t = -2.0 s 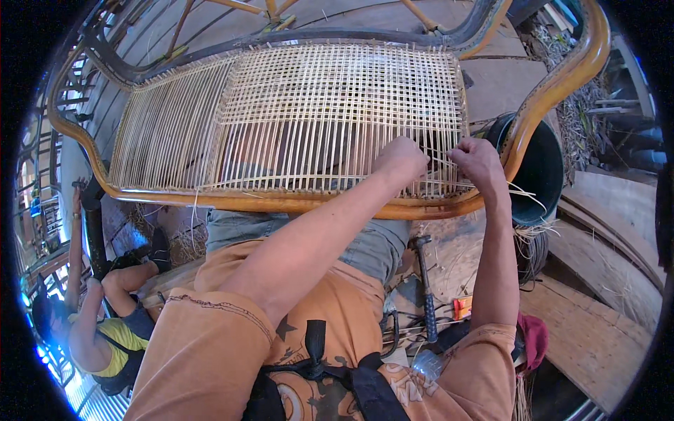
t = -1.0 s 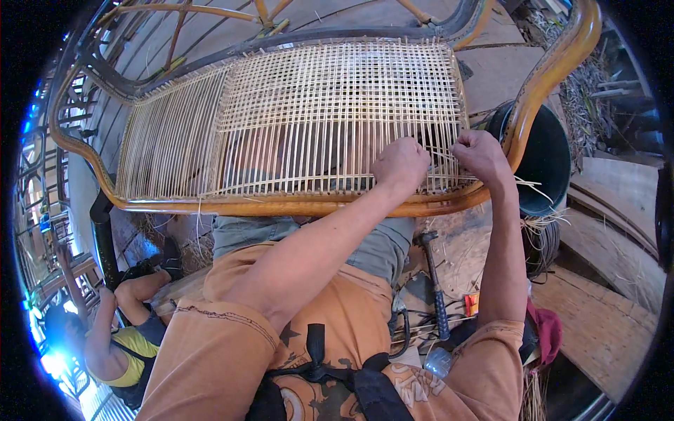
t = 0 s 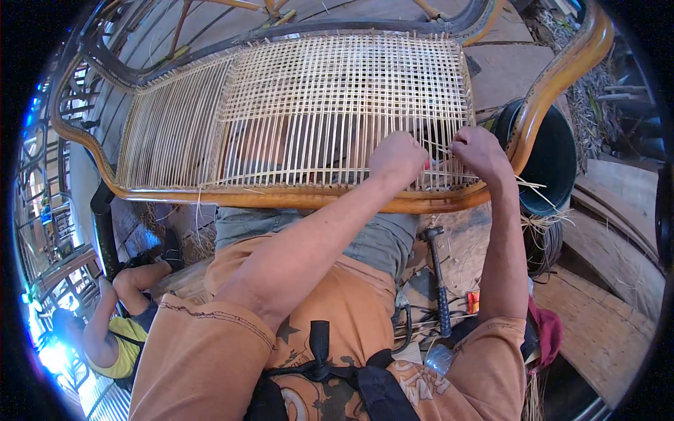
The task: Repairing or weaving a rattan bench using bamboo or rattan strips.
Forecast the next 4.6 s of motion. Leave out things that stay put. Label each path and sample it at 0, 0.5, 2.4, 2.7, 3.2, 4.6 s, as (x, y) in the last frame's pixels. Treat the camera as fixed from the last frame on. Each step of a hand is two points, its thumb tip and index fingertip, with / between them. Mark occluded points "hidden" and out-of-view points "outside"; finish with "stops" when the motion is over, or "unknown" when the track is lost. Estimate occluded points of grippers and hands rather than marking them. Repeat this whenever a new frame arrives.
thin rattan weaving strip: (438, 147) (431, 144) (423, 143) (369, 142) (369, 142) (320, 131)
left hand: (417, 157)/(414, 160) (411, 150)/(406, 156) (386, 136)/(383, 137) (309, 150)/(310, 147) (316, 149)/(315, 147) (294, 129)/(292, 130)
right hand: (454, 144)/(459, 144) (447, 141)/(456, 143) (442, 147)/(451, 146) (437, 117)/(442, 116) (431, 115)/(439, 125) (358, 127)/(364, 125)

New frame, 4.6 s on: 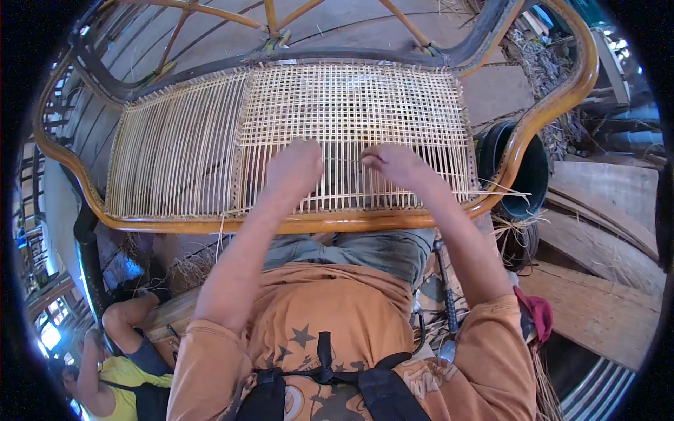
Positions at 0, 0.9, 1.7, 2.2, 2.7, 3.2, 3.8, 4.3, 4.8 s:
thin rattan weaving strip: (342, 160) (421, 172) (419, 169) (414, 171) (409, 169) stops
left hand: (320, 158)/(316, 159) (410, 171)/(400, 178) (406, 176)/(403, 184) (398, 177)/(394, 179) (398, 176)/(391, 180) (391, 176)/(387, 180) (392, 178)/(383, 179) (386, 177)/(383, 185) (380, 176)/(378, 182)
right hand: (376, 156)/(378, 153) (431, 159)/(435, 163) (434, 167)/(434, 167) (434, 172)/(432, 171) (421, 168)/(423, 170) stops

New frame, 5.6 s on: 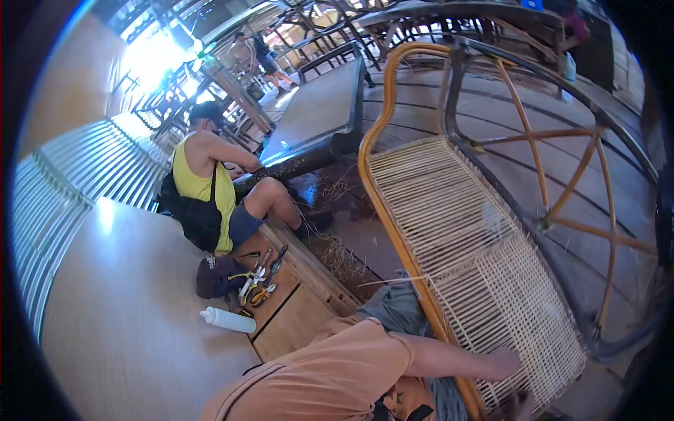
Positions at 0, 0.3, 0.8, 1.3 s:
left hand: (505, 370)/(505, 367) (498, 324)/(499, 320) (509, 344)/(507, 342) (505, 364)/(500, 363)
right hand: (514, 390)/(522, 389) (518, 384)/(527, 383) (523, 379)/(524, 378) (517, 377)/(514, 381)

